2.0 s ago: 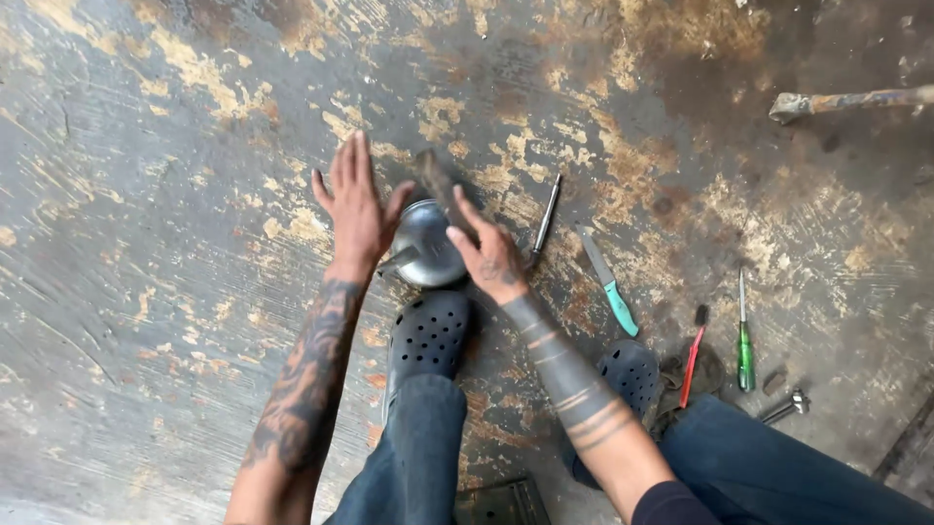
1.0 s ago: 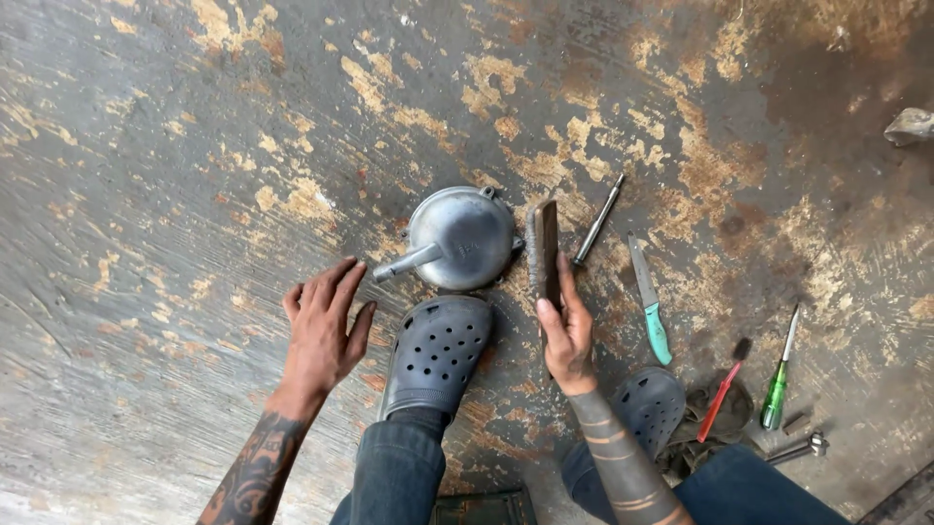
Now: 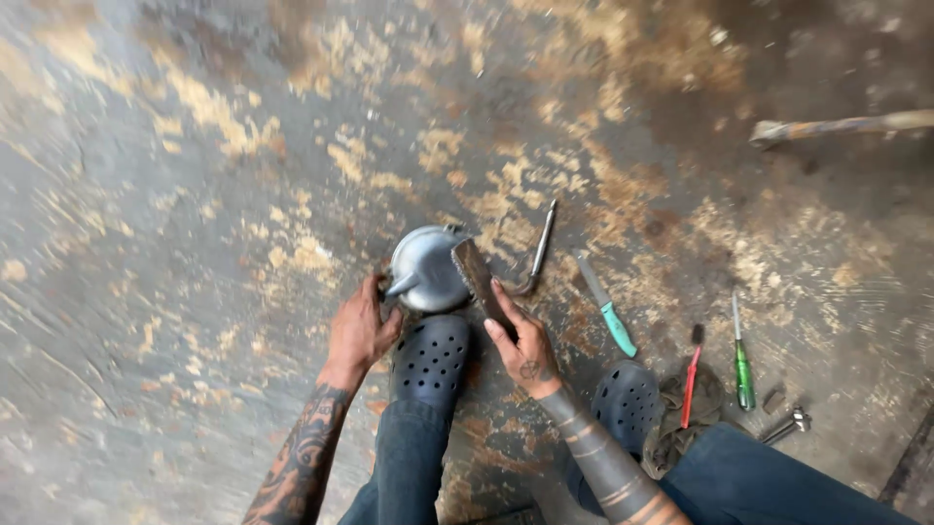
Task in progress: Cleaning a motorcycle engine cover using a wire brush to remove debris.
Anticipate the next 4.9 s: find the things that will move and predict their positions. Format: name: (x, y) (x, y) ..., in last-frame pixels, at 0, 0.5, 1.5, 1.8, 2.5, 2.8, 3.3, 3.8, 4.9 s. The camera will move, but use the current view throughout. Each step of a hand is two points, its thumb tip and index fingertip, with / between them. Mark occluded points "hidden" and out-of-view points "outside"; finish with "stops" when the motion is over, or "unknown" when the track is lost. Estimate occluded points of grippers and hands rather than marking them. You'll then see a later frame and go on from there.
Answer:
round metal engine cover: (432, 268) (392, 298) hidden outside hidden hidden hidden hidden hidden
wooden-handled wire brush: (486, 292) (766, 286) hidden outside hidden outside hidden hidden hidden
left hand: (397, 310)/(385, 284) (364, 336)/(340, 338) unknown
right hand: (488, 321)/(488, 281) (729, 339)/(775, 269) unknown

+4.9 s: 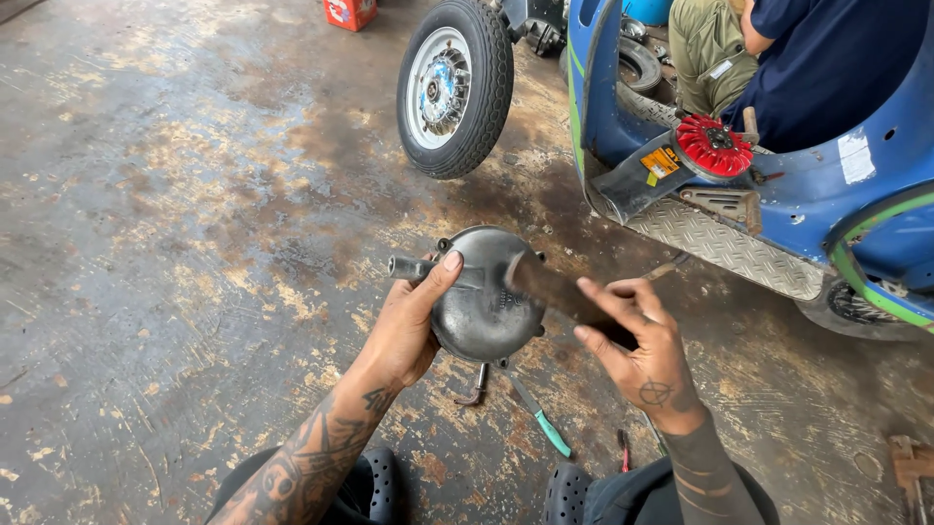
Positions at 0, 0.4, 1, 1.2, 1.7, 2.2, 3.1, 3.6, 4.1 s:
round metal engine cover: (485, 295) (476, 298) (519, 324) (528, 341) (503, 313) (478, 271) (488, 288) (483, 291) (530, 332)
wooden-handled wire brush: (569, 299) (563, 314) (719, 252) (769, 255) (675, 269) (573, 301) (541, 322) (532, 323) (697, 299)
left hand: (457, 256)/(472, 257) (452, 254)/(468, 263) (449, 286)/(490, 259) (450, 303)/(490, 277) (446, 275)/(490, 264) (436, 251)/(458, 231) (500, 301)/(485, 284) (497, 312)/(483, 295) (466, 313)/(489, 285)
right hand: (579, 330)/(577, 283) (578, 333)/(570, 288) (714, 274)/(736, 226) (763, 273)/(782, 229) (677, 292)/(681, 242) (583, 331)/(580, 279) (530, 324)/(545, 271) (517, 316)/(535, 263) (702, 267)/(711, 235)

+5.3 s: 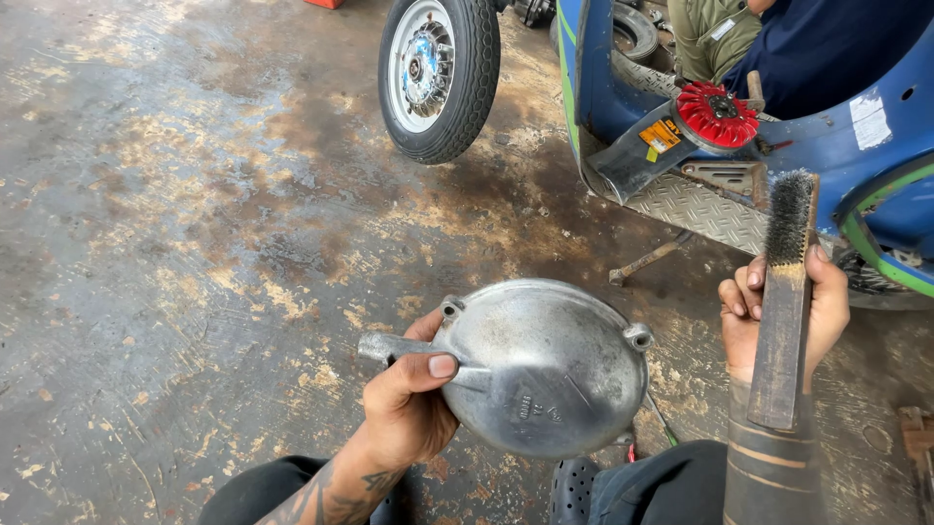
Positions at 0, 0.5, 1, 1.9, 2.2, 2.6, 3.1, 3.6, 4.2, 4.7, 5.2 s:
round metal engine cover: (540, 367) (493, 298) (442, 265) (441, 261) (461, 282) (440, 295) (399, 244) (430, 296) (451, 290) (448, 285) (443, 270)
wooden-handled wire brush: (785, 292) (665, 303) (499, 361) (499, 343) (512, 318) (502, 330) (521, 373) (703, 305) (732, 302) (705, 305) (546, 323)
left hand: (440, 365)/(484, 311) (448, 307)/(471, 263) (433, 293)/(405, 255) (446, 282)/(420, 240) (470, 303)/(453, 266) (452, 312)/(438, 277) (319, 272)/(327, 234) (312, 310)/(372, 251) (344, 293)/(394, 243) (346, 277)/(389, 251) (406, 288)/(412, 241)
right hand: (818, 254)/(793, 247) (667, 300)/(694, 227) (481, 364)/(491, 312) (475, 347)/(487, 295) (494, 311)/(511, 253) (478, 325)/(493, 270) (505, 376)/(495, 318) (710, 286)/(724, 216) (748, 283)/(765, 211) (710, 293)/(746, 219) (539, 345)/(558, 273)

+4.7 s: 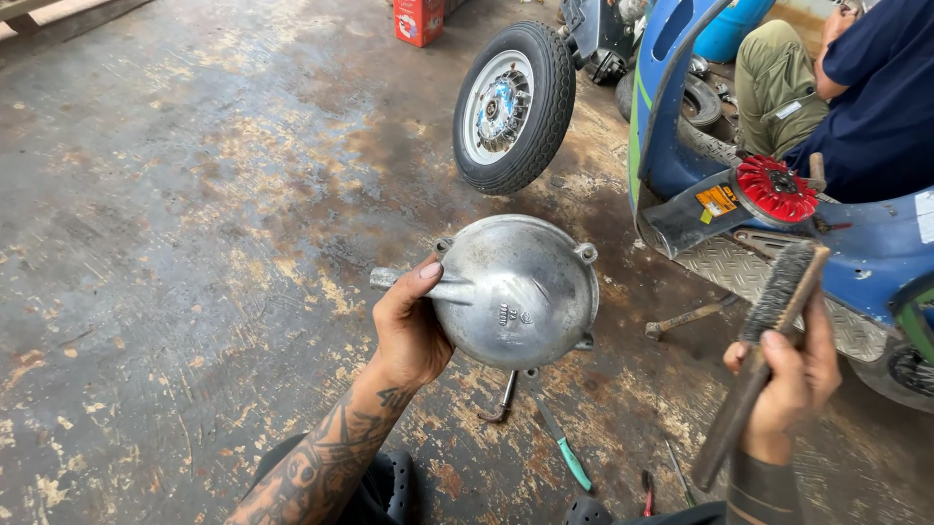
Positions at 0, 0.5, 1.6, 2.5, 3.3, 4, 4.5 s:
round metal engine cover: (515, 292) (512, 277) (495, 291) (494, 283) (527, 300) (550, 338) (552, 340)
wooden-handled wire brush: (762, 354) (600, 344) (548, 332) (550, 311) (726, 299) (779, 320) (794, 324)
left hand: (427, 269)/(466, 253) (479, 287)/(485, 248) (483, 309)/(458, 283) (480, 300)/(448, 275) (457, 293)/(484, 263) (459, 314)/(505, 282) (458, 313)/(509, 281)
right hand: (769, 343)/(814, 275) (590, 364)/(618, 299) (549, 354)/(554, 304) (549, 339)/(551, 284) (731, 297)/(729, 260) (815, 301)/(787, 295) (835, 305)/(788, 313)

